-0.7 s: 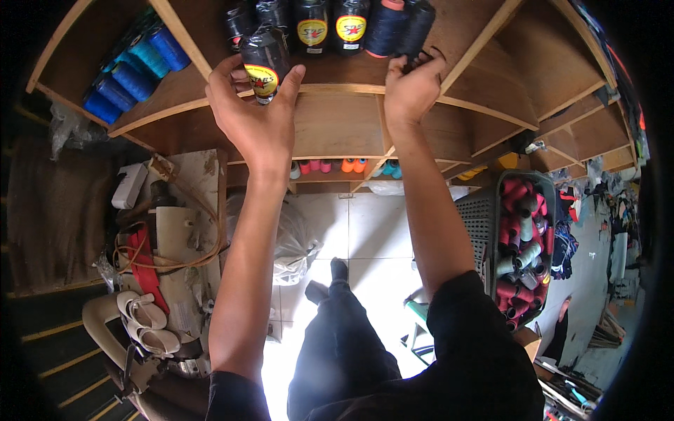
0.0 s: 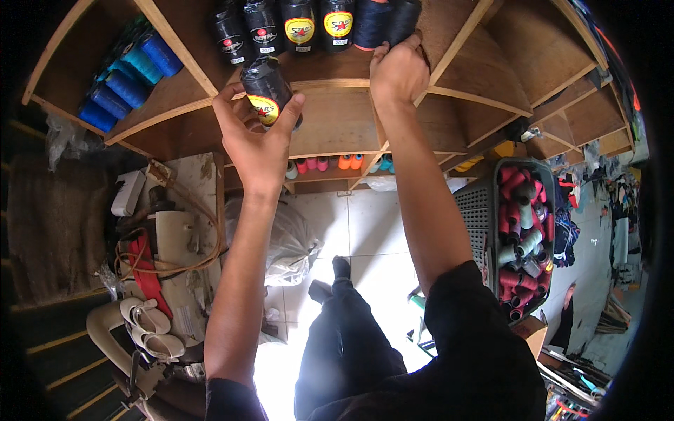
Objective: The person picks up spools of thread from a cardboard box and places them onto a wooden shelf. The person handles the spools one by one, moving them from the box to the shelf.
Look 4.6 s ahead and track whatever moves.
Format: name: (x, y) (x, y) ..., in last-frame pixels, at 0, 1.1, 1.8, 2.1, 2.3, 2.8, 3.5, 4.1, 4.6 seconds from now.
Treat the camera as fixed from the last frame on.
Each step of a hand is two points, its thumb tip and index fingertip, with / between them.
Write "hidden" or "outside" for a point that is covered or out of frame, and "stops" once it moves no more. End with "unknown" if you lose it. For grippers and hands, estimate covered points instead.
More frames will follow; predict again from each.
wrapped black thread spool with yellow Star label: (269, 93) (244, 104) (332, 83) (355, 53) (370, 34) (380, 27) (376, 20) stops
unwrapped black thread spool: (401, 21) (271, 45) (271, 45) (271, 45) (271, 45) (271, 45) (271, 45) (280, 43) (328, 33)
navy thread spool with orange core: (371, 23) (371, 23) (371, 23) (374, 22) (391, 22) (408, 30) (402, 28) (410, 30) (410, 30)
left hand: (303, 98)/(250, 87) (277, 99)/(248, 93) (361, 99)/(315, 73) (369, 66)/(323, 44) (377, 53)/(332, 22) (383, 48)/(354, 31) (377, 67)/(378, 45) (240, 152)/(232, 137) (274, 171)/(272, 154)
right hand: (385, 47)/(415, 40) (308, 68)/(327, 43) (376, 50)/(401, 38) (373, 37)/(394, 29) (380, 46)/(400, 41) (393, 53)/(413, 58) (394, 64)/(397, 61) (273, 69)/(304, 57) (312, 62)/(344, 51)

